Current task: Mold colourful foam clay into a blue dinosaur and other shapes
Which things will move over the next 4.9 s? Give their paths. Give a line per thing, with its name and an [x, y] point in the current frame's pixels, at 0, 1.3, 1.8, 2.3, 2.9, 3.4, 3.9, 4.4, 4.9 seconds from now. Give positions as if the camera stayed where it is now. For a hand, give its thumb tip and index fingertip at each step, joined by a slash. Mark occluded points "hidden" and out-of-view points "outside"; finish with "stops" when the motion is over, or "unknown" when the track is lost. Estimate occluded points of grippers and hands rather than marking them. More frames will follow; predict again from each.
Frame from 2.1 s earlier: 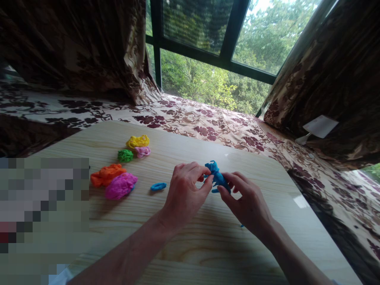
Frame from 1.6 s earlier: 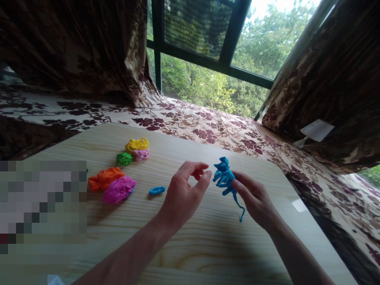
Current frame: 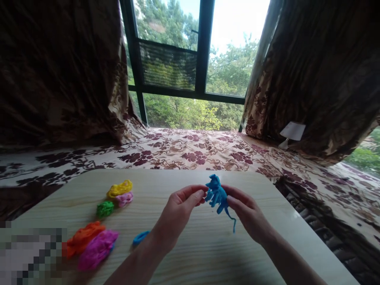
blue clay dinosaur: [217, 194] [214, 210] [214, 212] [213, 196] [210, 204] [228, 188] [244, 184] [224, 190] [209, 197]
thin blue clay tail: [233, 220] [231, 259] [228, 261] [242, 243] [239, 236] [250, 213] [243, 212] [236, 210] [225, 221]
left hand: [204, 192]/[210, 188] [217, 216]/[220, 208] [216, 215]/[218, 216] [196, 200]/[197, 201] [202, 204]/[197, 185] [198, 199]/[198, 191] [197, 200]/[198, 194] [200, 206]/[201, 196] [200, 207]/[200, 195]
right hand: [228, 198]/[219, 187] [222, 208]/[218, 204] [224, 208]/[218, 201] [222, 203]/[219, 194] [221, 202]/[214, 198] [236, 185]/[228, 180] [251, 181]/[248, 179] [232, 190]/[225, 183] [218, 198]/[213, 191]

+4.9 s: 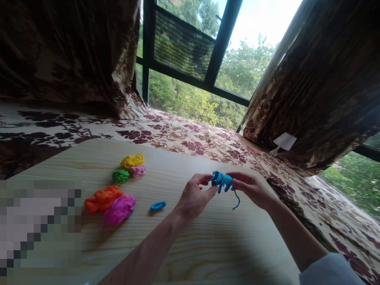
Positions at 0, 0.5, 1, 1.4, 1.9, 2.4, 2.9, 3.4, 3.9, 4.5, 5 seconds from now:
blue clay dinosaur: [222, 180] [235, 170] [242, 172] [247, 173] [247, 173] [247, 173] [230, 168] [219, 181] [214, 184] [215, 189] [213, 190]
thin blue clay tail: [237, 199] [249, 189] [254, 186] [255, 186] [259, 183] [260, 183] [260, 183] [260, 183] [252, 178] [241, 187] [238, 188]
left hand: [218, 185]/[216, 177] [217, 184]/[214, 176] [217, 185]/[214, 181] [216, 185]/[214, 181] [216, 187]/[214, 183] [217, 187]/[214, 184] [215, 179]/[212, 173] [218, 187]/[225, 175] [216, 186]/[218, 179] [218, 193]/[225, 182] [222, 193]/[225, 185]
right hand: [234, 181]/[226, 175] [243, 172]/[237, 167] [250, 172]/[248, 170] [255, 179]/[254, 176] [261, 185]/[262, 182] [254, 173]/[252, 169] [236, 179]/[230, 172] [224, 188]/[221, 179] [254, 178]/[255, 179] [237, 189]/[232, 187] [235, 191]/[232, 189]

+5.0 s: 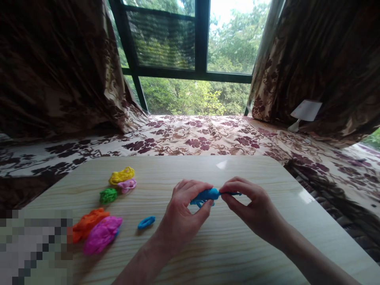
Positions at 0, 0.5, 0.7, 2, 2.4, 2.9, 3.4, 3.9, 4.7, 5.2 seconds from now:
blue clay dinosaur: [205, 196] [210, 198] [212, 199] [210, 203] [209, 201] [207, 198] [213, 197] [215, 199] [215, 204] [212, 205]
thin blue clay tail: [230, 193] [238, 196] [239, 198] [219, 172] [226, 173] [233, 185] [237, 212] [233, 220] [240, 206] [214, 167]
left hand: [211, 201]/[215, 189] [212, 202]/[218, 193] [214, 202]/[221, 195] [216, 201]/[216, 188] [214, 201]/[212, 184] [211, 200]/[214, 188] [213, 201]/[220, 187] [214, 202]/[222, 188] [214, 206]/[227, 196] [212, 196]/[215, 183]
right hand: [226, 197]/[221, 196] [223, 197]/[220, 199] [221, 197]/[222, 203] [223, 200]/[216, 193] [224, 200]/[216, 193] [224, 195]/[221, 196] [225, 197]/[220, 196] [224, 198]/[221, 199] [226, 201]/[224, 208] [227, 200]/[216, 188]

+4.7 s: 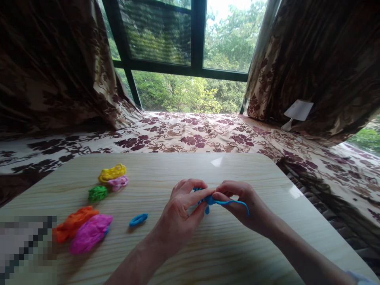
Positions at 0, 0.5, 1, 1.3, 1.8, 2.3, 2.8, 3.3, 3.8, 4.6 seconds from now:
blue clay dinosaur: [208, 200] [203, 202] [204, 203] [204, 204] [202, 203] [203, 204] [204, 206] [205, 208] [208, 207] [196, 195]
thin blue clay tail: [232, 202] [207, 163] [209, 166] [207, 166] [207, 169] [210, 173] [209, 171] [212, 170] [210, 168] [219, 168]
left hand: [206, 202]/[220, 192] [204, 192]/[208, 180] [204, 195]/[204, 181] [203, 196]/[204, 186] [207, 198]/[206, 192] [208, 200]/[207, 196] [206, 200]/[204, 190] [208, 200]/[208, 190] [208, 198]/[209, 185] [203, 193]/[206, 183]
right hand: [218, 197]/[217, 203] [219, 196]/[208, 184] [218, 197]/[209, 189] [217, 197]/[207, 189] [216, 198]/[207, 192] [215, 200]/[207, 195] [214, 198]/[210, 194] [215, 198]/[210, 192] [219, 194]/[212, 191] [217, 191]/[213, 183]

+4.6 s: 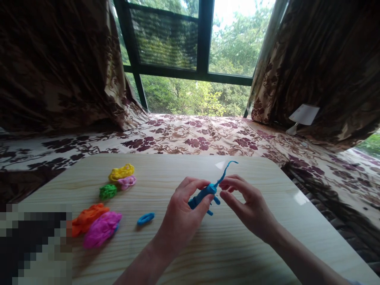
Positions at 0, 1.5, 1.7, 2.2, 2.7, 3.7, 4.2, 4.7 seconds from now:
blue clay dinosaur: [203, 196] [208, 195] [211, 190] [211, 185] [208, 189] [261, 159] stops
thin blue clay tail: [226, 170] [238, 186] [240, 183] [233, 182] [230, 190] hidden hidden [286, 165]
left hand: [209, 194]/[212, 185] outside [142, 269]/[114, 220] [218, 186]/[214, 168] [205, 193]/[210, 183] [197, 183]/[197, 173] [197, 182]/[196, 174] [195, 184]/[198, 179]
right hand: [224, 193]/[219, 184] [225, 197]/[223, 187] [228, 196]/[226, 183] [231, 190]/[225, 178] [228, 197]/[221, 181] [270, 159]/[268, 155] [274, 154]/[272, 149] [215, 191]/[208, 189]

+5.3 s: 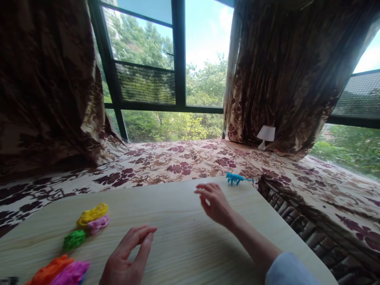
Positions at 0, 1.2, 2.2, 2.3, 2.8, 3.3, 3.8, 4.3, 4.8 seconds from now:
blue clay dinosaur: [235, 178] [233, 177] [156, 221] [155, 222] [159, 220] [161, 226] [202, 185] [216, 180] [219, 181]
thin blue clay tail: [249, 180] hidden [169, 239] [168, 241] [166, 245] [162, 246] [216, 184] hidden hidden
left hand: [153, 236]/[155, 230] [155, 238]/[157, 229] [145, 237]/[160, 240] [144, 236]/[158, 241] [151, 240]/[160, 235] [147, 244]/[157, 234] [149, 238]/[154, 224] [152, 238]/[157, 226] [153, 238]/[158, 228]
right hand: [204, 195]/[196, 190] [238, 173]/[237, 169] [162, 228]/[152, 214] [161, 229]/[151, 216] [164, 229]/[155, 219] [168, 231]/[160, 225] [207, 186]/[202, 181] [222, 180]/[218, 178] [225, 179]/[222, 172]

